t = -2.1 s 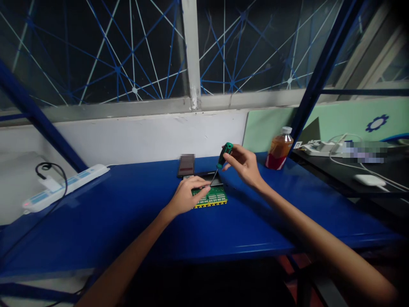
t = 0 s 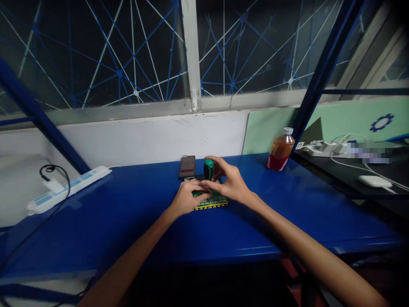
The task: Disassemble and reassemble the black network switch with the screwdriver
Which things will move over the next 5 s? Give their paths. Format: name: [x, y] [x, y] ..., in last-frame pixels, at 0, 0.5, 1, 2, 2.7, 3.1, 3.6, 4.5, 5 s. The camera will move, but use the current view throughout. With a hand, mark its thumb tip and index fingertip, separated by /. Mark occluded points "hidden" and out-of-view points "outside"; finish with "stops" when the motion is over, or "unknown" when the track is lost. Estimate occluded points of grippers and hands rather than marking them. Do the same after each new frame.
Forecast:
right hand: [205, 183]/[206, 159] [208, 182]/[206, 160] [208, 185]/[204, 162] [207, 186]/[205, 169] stops

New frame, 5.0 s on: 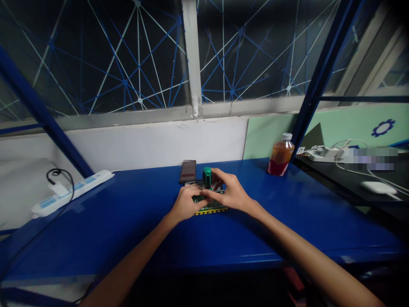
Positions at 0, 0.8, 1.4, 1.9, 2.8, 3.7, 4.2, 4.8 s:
green and black screwdriver: [207, 180] [206, 179] [207, 181] [221, 169] [237, 164] [225, 169] stops
left hand: [211, 199]/[209, 200] [211, 199]/[212, 202] [212, 199]/[212, 203] [214, 206]/[215, 197] [215, 207]/[217, 203] [217, 206]/[217, 198] [215, 199]/[216, 198] [213, 198]/[215, 200]
right hand: [206, 192]/[205, 173] [208, 192]/[203, 174] [204, 194]/[209, 182] [216, 174]/[221, 166] [232, 167]/[237, 165] [221, 168]/[225, 164] stops

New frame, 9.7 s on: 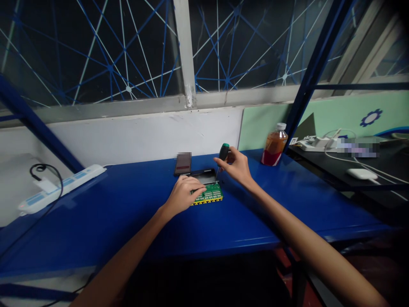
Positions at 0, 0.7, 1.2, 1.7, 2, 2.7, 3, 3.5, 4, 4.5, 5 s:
left hand: [206, 190]/[207, 191] [206, 189]/[207, 190] [204, 186]/[206, 188] [201, 185]/[208, 184] [200, 185]/[208, 183] [201, 184]/[206, 182] [202, 185]/[207, 183] [201, 185]/[206, 186] stops
right hand: [216, 159]/[223, 157] [216, 162]/[217, 143] stops

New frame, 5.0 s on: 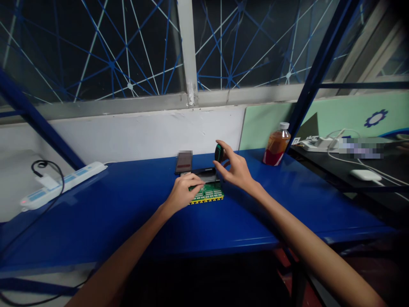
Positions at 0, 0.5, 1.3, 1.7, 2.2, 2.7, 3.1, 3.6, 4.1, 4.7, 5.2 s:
left hand: [203, 184]/[207, 186] [203, 184]/[207, 184] [203, 183]/[208, 182] [202, 184]/[207, 186] [203, 183]/[207, 184] [203, 181]/[200, 187] [202, 179]/[198, 188] [203, 180]/[202, 185] [204, 182]/[203, 185] [203, 182]/[202, 187] [204, 185]/[203, 190]

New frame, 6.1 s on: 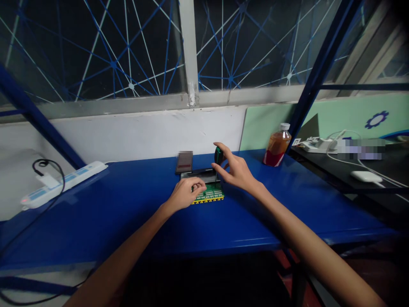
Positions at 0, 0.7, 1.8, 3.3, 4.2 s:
left hand: [204, 187]/[204, 190] [201, 186]/[204, 189] [202, 187]/[205, 189] [199, 177]/[197, 185] [200, 179]/[199, 186]

